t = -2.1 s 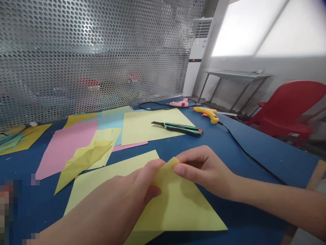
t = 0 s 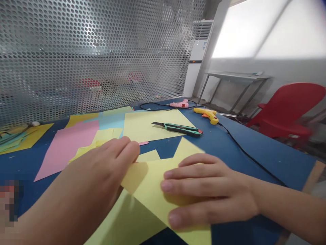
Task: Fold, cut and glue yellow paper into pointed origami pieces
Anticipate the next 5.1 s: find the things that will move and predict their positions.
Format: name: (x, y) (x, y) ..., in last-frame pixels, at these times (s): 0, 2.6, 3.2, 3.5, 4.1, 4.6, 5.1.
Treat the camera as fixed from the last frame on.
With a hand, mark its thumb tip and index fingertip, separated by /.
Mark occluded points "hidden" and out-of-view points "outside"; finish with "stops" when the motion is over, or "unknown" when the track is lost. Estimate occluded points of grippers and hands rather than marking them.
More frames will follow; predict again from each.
yellow paper folded into a triangle: (166, 187) (150, 205) (145, 191) (147, 186) (144, 186) (143, 189) (142, 190)
black and green utility knife: (180, 129) (179, 174) (205, 178) (207, 179) (214, 189) (213, 193) (216, 197)
left hand: (114, 173)/(132, 168) (142, 216)/(130, 206) (144, 191)/(130, 187) (149, 198)/(168, 176) (134, 225)/(171, 192) outside/(170, 185) outside/(170, 186)
right hand: (186, 221)/(172, 233) (191, 173)/(167, 171) (212, 178)/(187, 170) (213, 178)/(190, 172) (223, 188)/(194, 178) (218, 198)/(196, 179) (218, 201)/(197, 182)

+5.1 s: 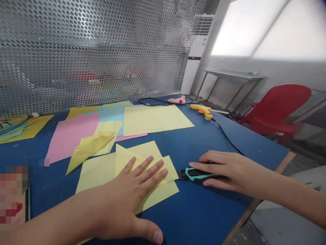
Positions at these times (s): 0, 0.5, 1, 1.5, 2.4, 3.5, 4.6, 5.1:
yellow paper folded into a triangle: (143, 171) (144, 171) (144, 171) (144, 170) (142, 171) (142, 172) (145, 182) (144, 180)
black and green utility knife: (203, 174) (200, 174) (201, 176) (198, 177) (193, 180) (184, 183) (184, 173) (185, 163)
left hand: outside/(166, 169) (169, 244)/(165, 166) (167, 237)/(165, 165) (166, 240)/(164, 166) outside/(165, 165) outside/(164, 165) (138, 196)/(138, 163) (141, 165)/(137, 159)
right hand: (205, 180)/(189, 166) (204, 180)/(187, 166) (205, 181)/(189, 167) (202, 184)/(186, 169) (195, 187)/(182, 172) (185, 190)/(176, 178) (184, 177)/(173, 168) (182, 169)/(172, 164)

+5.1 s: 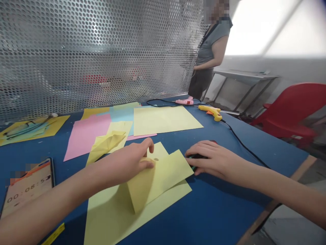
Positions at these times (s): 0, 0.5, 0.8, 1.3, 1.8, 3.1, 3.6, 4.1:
black and green utility knife: (196, 162) (189, 155) (189, 156) (189, 159) (188, 161) (185, 166) (183, 168) (182, 171)
left hand: (152, 163)/(148, 157) (146, 170)/(164, 152) (141, 178)/(164, 161) (161, 178)/(169, 160) (159, 189)/(167, 158) (158, 195)/(165, 156) (157, 191)/(165, 158) (160, 197)/(166, 156)
right hand: (194, 168)/(183, 163) (192, 154)/(181, 151) (194, 157)/(181, 156) (195, 159)/(182, 157) (194, 161)/(181, 159) (190, 167)/(177, 164) (189, 169)/(177, 166) (188, 173)/(175, 169)

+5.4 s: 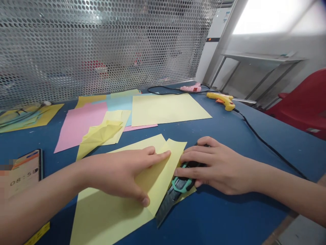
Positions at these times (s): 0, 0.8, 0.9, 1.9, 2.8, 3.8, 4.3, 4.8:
yellow paper folded into a triangle: (152, 178) (151, 178) (151, 177) (149, 175) (149, 175) (149, 175) (160, 188) (153, 178)
black and green utility knife: (181, 184) (188, 113) (196, 110) (196, 110) (196, 110) (196, 110) hidden hidden
yellow paper strip: hidden (174, 166) (174, 167) (165, 126) (181, 110) (157, 133) (150, 129) (136, 122)
yellow paper offcuts: (117, 122) (117, 122) (117, 122) (117, 122) (149, 132) (140, 142) (150, 134) (131, 129)
left hand: (149, 205)/(166, 151) (157, 213)/(164, 149) (155, 212)/(164, 150) unknown
right hand: (192, 177)/(175, 174) (177, 126)/(171, 116) (174, 154)/(161, 134) (178, 126)/(178, 108) (192, 113)/(193, 109) (152, 138)/(143, 125) (151, 142)/(133, 126) (133, 116)/(130, 108)

